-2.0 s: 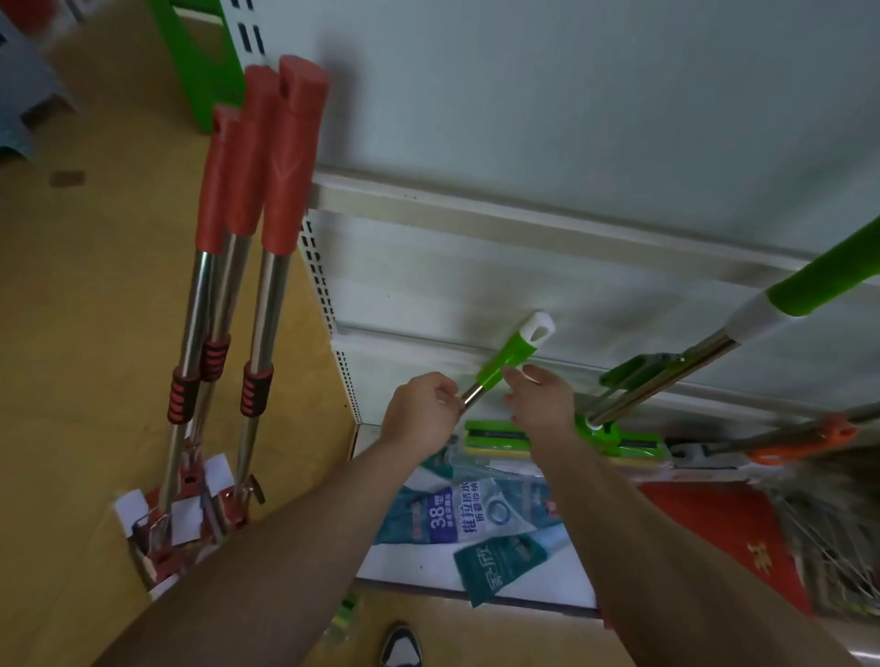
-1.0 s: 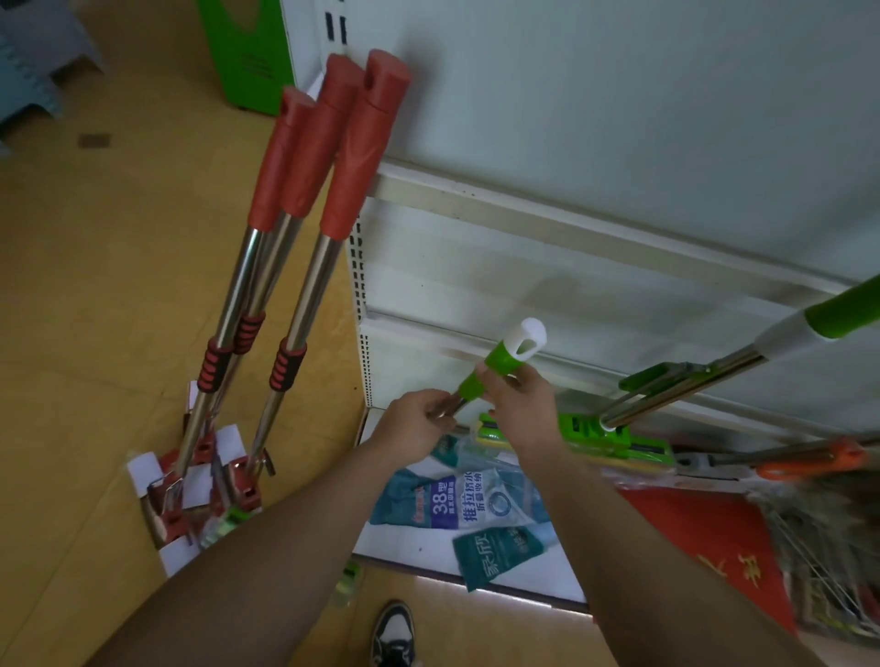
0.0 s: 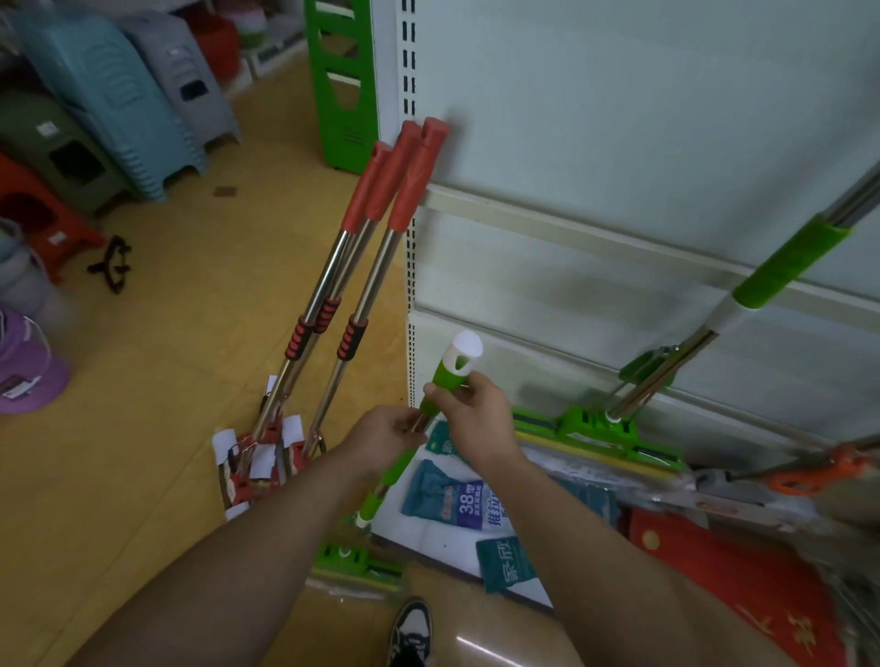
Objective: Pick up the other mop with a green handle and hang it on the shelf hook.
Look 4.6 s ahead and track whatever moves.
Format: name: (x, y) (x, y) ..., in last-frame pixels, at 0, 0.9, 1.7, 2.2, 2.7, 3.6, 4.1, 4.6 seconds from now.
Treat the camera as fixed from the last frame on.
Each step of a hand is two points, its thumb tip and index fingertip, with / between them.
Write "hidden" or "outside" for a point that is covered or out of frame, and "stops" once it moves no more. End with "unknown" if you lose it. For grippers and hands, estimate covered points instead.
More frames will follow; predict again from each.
green-handled sponge mop: (395, 470) (443, 593) outside outside hidden hidden hidden hidden
left hand: (419, 437)/(429, 426) (458, 444)/(464, 435) (762, 509)/(760, 522) outside outside unknown
right hand: (430, 385)/(438, 381) (455, 358)/(462, 351) outside unknown

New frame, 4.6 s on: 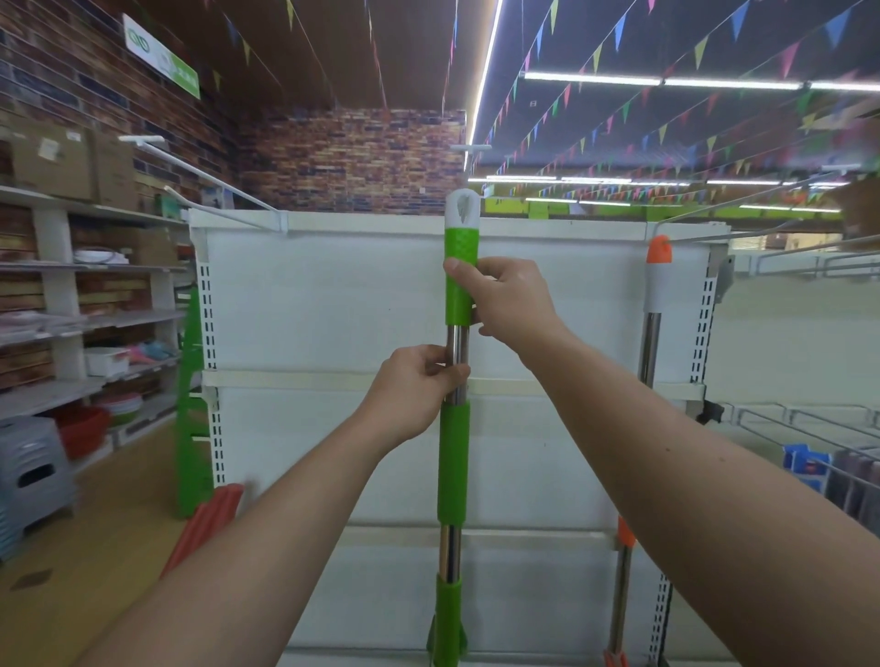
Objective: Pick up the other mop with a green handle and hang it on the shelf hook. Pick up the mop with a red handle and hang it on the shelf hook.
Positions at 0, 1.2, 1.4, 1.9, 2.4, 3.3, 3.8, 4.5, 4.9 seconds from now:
green-handled sponge mop: (452, 512) (463, 494) (465, 492) (459, 490) (456, 487) (451, 481) outside stops
left hand: (461, 363)/(465, 368) (461, 354)/(463, 369) (462, 352)/(461, 362) (459, 346)/(456, 356) (457, 347)/(454, 352) (444, 463)/(443, 452) (347, 614)/(343, 602) outside outside
right hand: (447, 256)/(450, 282) (449, 273)/(451, 290) (449, 273)/(452, 290) (447, 274)/(450, 290) (446, 276)/(456, 298) (462, 390)/(460, 390) (373, 535)/(368, 535) outside outside

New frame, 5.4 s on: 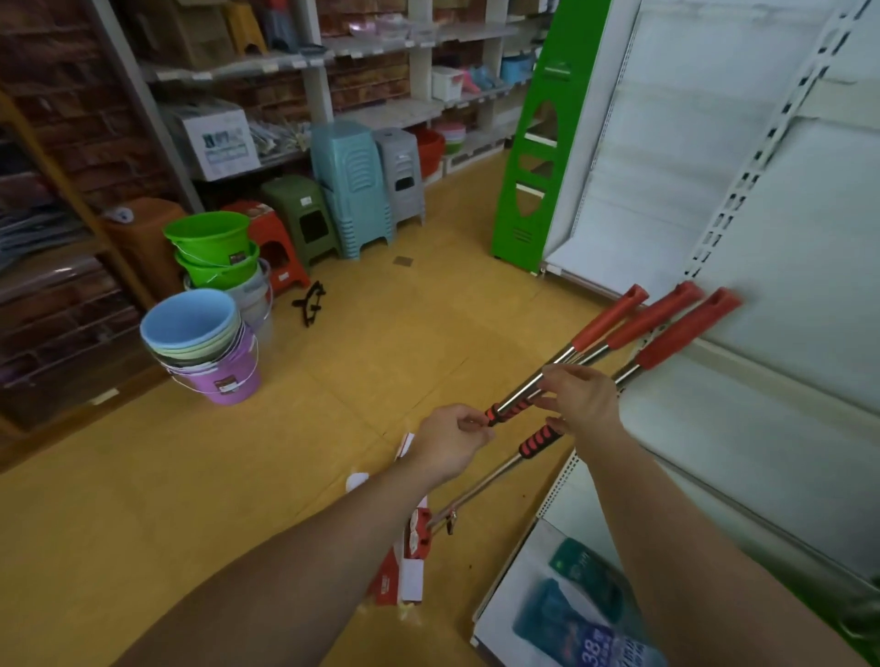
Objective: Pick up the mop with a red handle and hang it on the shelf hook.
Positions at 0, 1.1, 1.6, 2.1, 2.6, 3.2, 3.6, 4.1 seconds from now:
red-handled flat mop: (495, 414) (502, 410) (502, 405) (465, 407) (419, 406) (369, 441) (350, 481) (368, 538)
left hand: (494, 427)/(487, 422) (507, 397)/(502, 387) (506, 400)/(502, 399) (475, 408)/(475, 398) (432, 404)/(428, 406) (393, 425)/(385, 425) (378, 465)/(372, 458) (407, 511)/(391, 507)
right hand: (544, 369)/(540, 371) (545, 354)/(545, 357) (540, 365)/(536, 365) (495, 353)/(493, 358) (445, 343)/(444, 355) (398, 352)/(400, 364) (379, 381)/(386, 395) (395, 409)/(409, 408)

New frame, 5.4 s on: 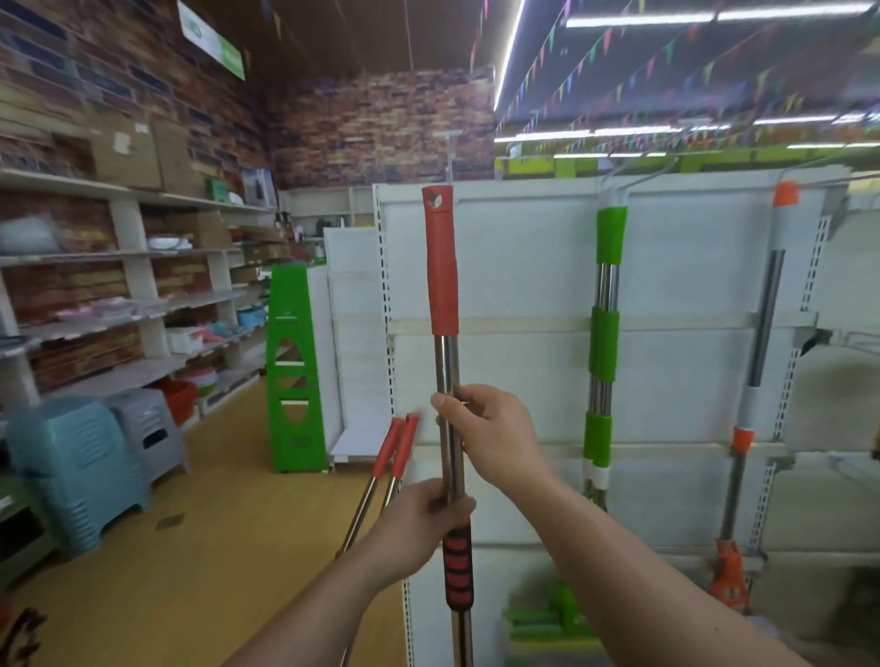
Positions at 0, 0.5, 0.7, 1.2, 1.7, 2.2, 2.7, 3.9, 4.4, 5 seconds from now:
red-handled flat mop: (458, 567) (466, 508) (459, 488) (451, 461) (450, 452) (445, 436) (449, 421) (450, 403) (455, 402) (458, 401)
left hand: (472, 494)/(469, 509) (480, 437)/(472, 455) (475, 420)/(465, 441) (467, 401)/(451, 425) (465, 396)/(454, 416) (460, 385)/(450, 403) (463, 376)/(453, 393) (463, 365)/(455, 377) (466, 365)/(455, 381) (464, 400)/(449, 383)
right hand: (440, 390)/(436, 406) (457, 341)/(455, 367) (453, 328)/(451, 353) (445, 316)/(442, 339) (446, 318)/(444, 343) (445, 311)/(442, 334) (447, 306)/(444, 326) (447, 300)/(445, 318) (452, 307)/(450, 317) (469, 360)/(466, 363)

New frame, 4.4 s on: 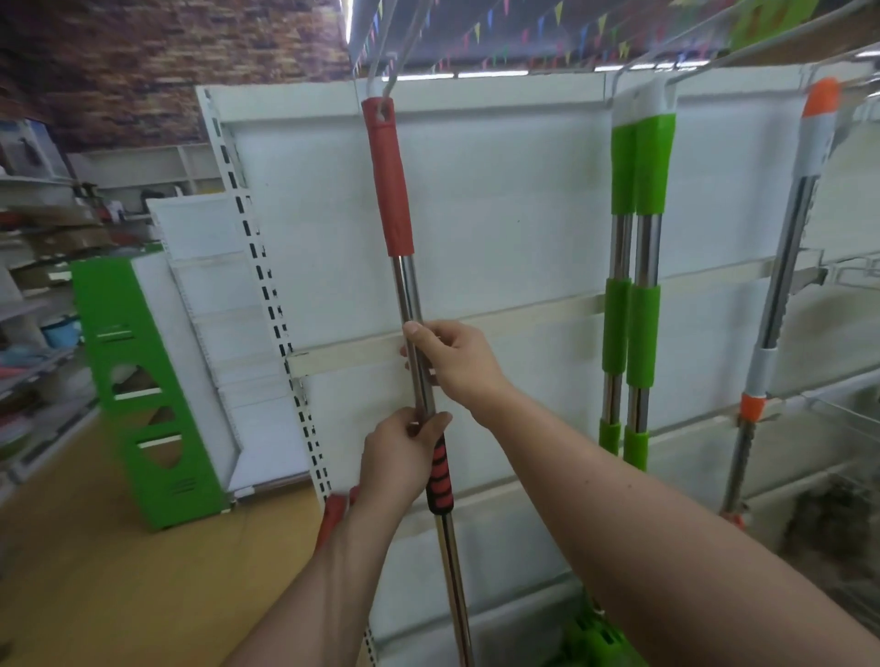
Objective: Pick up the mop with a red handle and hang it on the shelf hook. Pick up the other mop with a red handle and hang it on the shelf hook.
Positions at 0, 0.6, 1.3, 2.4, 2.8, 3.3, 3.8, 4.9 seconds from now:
red-handled flat mop: (330, 523) (330, 523) outside outside outside outside outside outside
left hand: (442, 408)/(429, 437) (451, 466)/(416, 439) (318, 651)/(303, 651) (297, 656)/(300, 617) outside outside outside outside
right hand: (409, 321)/(405, 337) (448, 402)/(442, 404) (361, 584)/(358, 592) (289, 577)/(316, 577) (220, 600)/(242, 600) (154, 628)/(179, 628) outside outside

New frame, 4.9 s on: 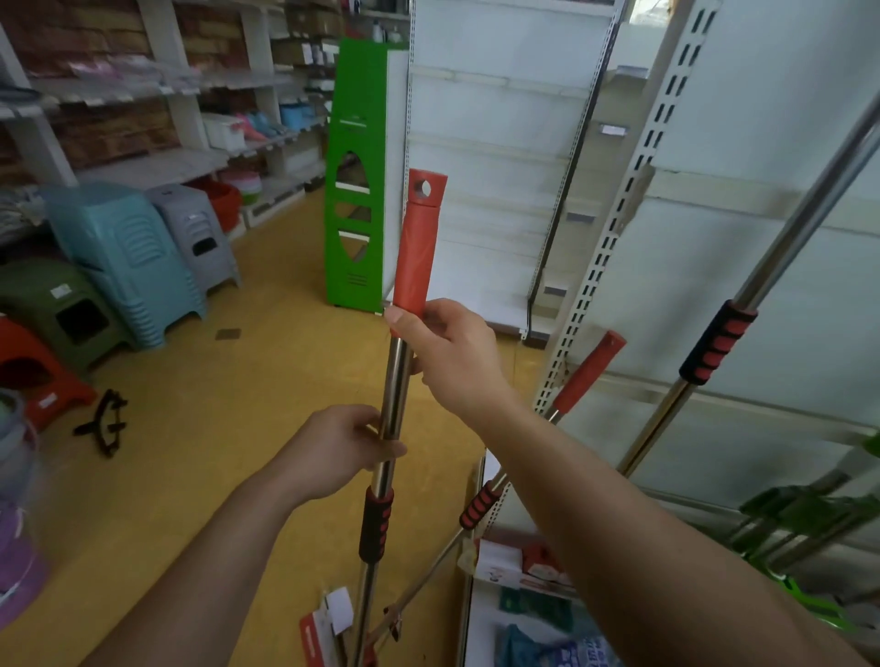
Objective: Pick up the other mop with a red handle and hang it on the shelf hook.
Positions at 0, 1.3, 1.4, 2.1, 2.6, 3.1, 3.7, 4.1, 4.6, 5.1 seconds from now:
red-handled flat mop: (375, 524) (730, 554) (760, 555) outside outside (852, 485) (813, 419) (793, 388) (778, 374) (777, 376)
left hand: (403, 440)/(395, 437) (819, 462)/(752, 451) (858, 456)/(774, 449) outside outside outside outside/(851, 294) outside/(838, 277) (863, 250)/(830, 268) (857, 253)/(828, 276)
right hand: (390, 304)/(400, 311) outside outside outside outside outside outside outside outside outside

